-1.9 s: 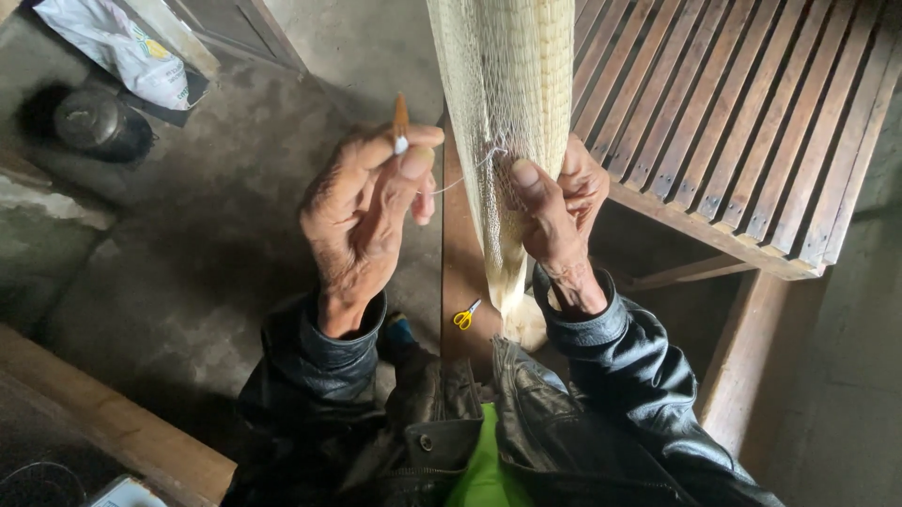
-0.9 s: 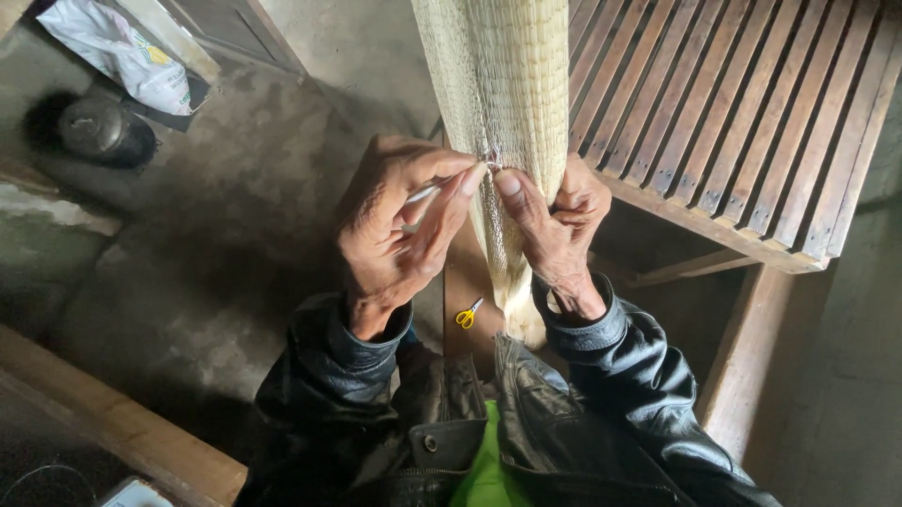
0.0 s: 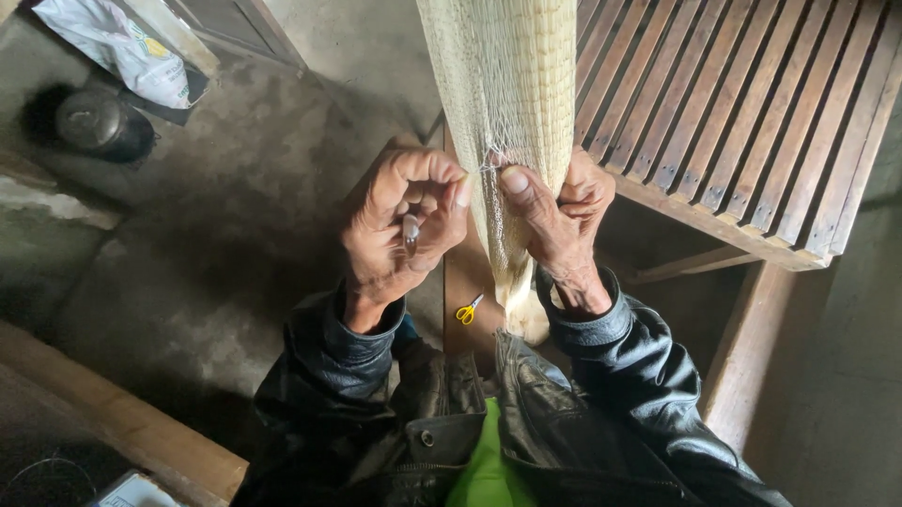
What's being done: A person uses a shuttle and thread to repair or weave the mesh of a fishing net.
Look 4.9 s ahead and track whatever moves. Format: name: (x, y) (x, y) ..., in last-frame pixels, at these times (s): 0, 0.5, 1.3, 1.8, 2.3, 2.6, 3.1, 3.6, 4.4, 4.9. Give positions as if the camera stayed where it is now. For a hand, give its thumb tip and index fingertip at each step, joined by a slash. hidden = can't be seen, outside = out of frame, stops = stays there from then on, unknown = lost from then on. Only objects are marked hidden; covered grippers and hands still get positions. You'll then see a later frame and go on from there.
wooden netting shuttle with white thread: (410, 232) (418, 249) (406, 251) (396, 248) (402, 261) (424, 266) (420, 241) (402, 233) (438, 267) (479, 266)
left hand: (463, 190)/(457, 177) (481, 204)/(472, 202) (464, 207)/(456, 203) (455, 203)/(447, 191) (470, 211)/(462, 203) (479, 228)/(472, 221) (474, 226)/(479, 203) (465, 225)/(470, 205) (484, 250)/(505, 214) (486, 246)/(517, 224)
right hand: (498, 184)/(513, 163) (497, 186)/(513, 177) (490, 191)/(509, 174) (481, 189)/(505, 177) (489, 189)/(512, 174) (489, 194)/(513, 188) (500, 192)/(522, 192) (495, 193)/(517, 175) (498, 196)/(515, 196) (498, 201)/(516, 203)

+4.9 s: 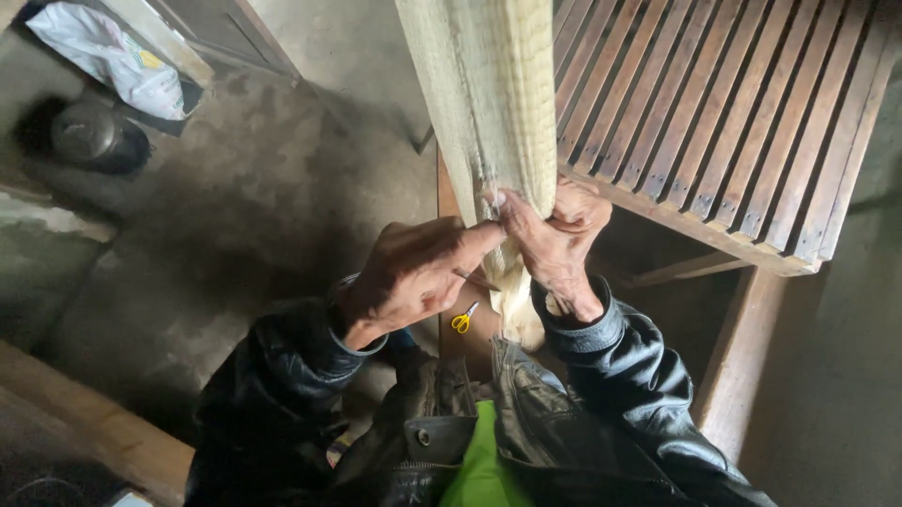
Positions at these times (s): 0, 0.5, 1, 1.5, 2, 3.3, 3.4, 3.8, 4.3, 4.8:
wooden netting shuttle with white thread: (467, 277) (375, 236) (323, 196) (385, 200) (390, 202) (371, 211) (377, 207) (376, 207) (390, 208) (451, 176)
cream fishing net: (489, 138) (488, 124) (511, 135) (508, 129) (524, 133) (547, 132) (550, 132) (543, 128) (544, 121) (556, 121)
left hand: (474, 257)/(504, 235) (437, 175)/(452, 161) (378, 160)/(405, 147) (456, 179)/(459, 163) (436, 171)/(453, 156) (430, 179)/(425, 176) (436, 178)/(429, 175) (437, 179)/(430, 173) (424, 183)/(429, 166) (418, 181)/(445, 161)
right hand: (486, 209)/(504, 211) (478, 205)/(497, 210) (546, 181)/(539, 181) (542, 178)/(539, 178) (582, 189)/(572, 173) (636, 163)/(636, 144) (615, 170)/(624, 149) (586, 184)/(593, 143) (582, 144)/(605, 109) (612, 157)/(587, 164)

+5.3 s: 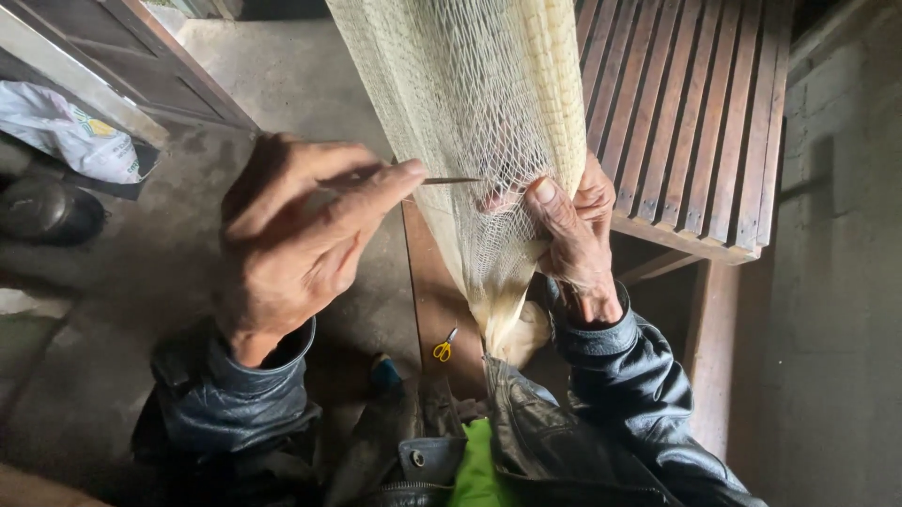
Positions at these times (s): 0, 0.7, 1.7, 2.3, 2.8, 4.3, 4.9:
wooden netting shuttle with white thread: (420, 180) (373, 226) (310, 279) (348, 243) (358, 238) (467, 174) (457, 156)
cream fishing net: (479, 155) (471, 152) (470, 139) (521, 141) (509, 135) (485, 132) (486, 135)
left hand: (397, 188)/(405, 166) (386, 235)/(396, 220) (384, 239)/(371, 225) (429, 215)/(421, 202) (437, 212)/(429, 200) (433, 183)/(448, 155) (416, 142)/(448, 134)
right hand: (535, 180)/(510, 200) (525, 177)/(527, 165) (551, 168)/(564, 156) (617, 154)/(625, 127) (602, 147)/(613, 105) (554, 180)/(581, 178) (542, 188)/(574, 181)

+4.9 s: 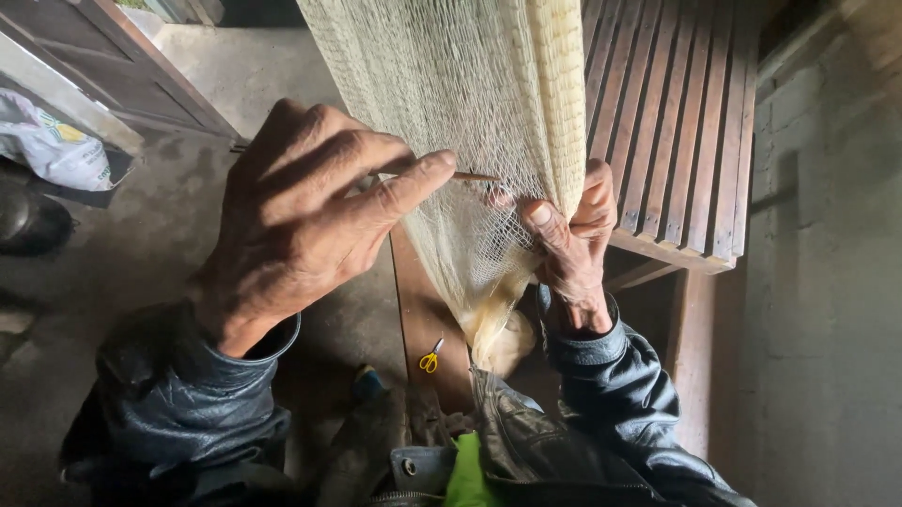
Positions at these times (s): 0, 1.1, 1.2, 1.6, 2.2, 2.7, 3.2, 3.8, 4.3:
wooden netting shuttle with white thread: (454, 175) (453, 183) (452, 187) (447, 192) (437, 185) (431, 187) (431, 193) (425, 196) (427, 205)
cream fishing net: (479, 152) (475, 160) (475, 161) (471, 163) (468, 167) (464, 168) (465, 171) (460, 172) (453, 175)
left hand: (413, 160)/(446, 153) (417, 163)/(449, 165) (424, 177)/(447, 170) (408, 178)/(440, 174) (395, 167)/(429, 166) (398, 173)/(422, 171) (401, 184)/(422, 179) (402, 191)/(418, 181) (408, 195)/(421, 191)
right hand: (535, 205)/(565, 198) (525, 208)/(556, 204) (525, 210)/(552, 199) (519, 217)/(545, 204) (511, 219)/(546, 215) (509, 217)/(537, 210) (503, 221)/(536, 214) (499, 225)/(528, 213) (490, 229)/(517, 210)

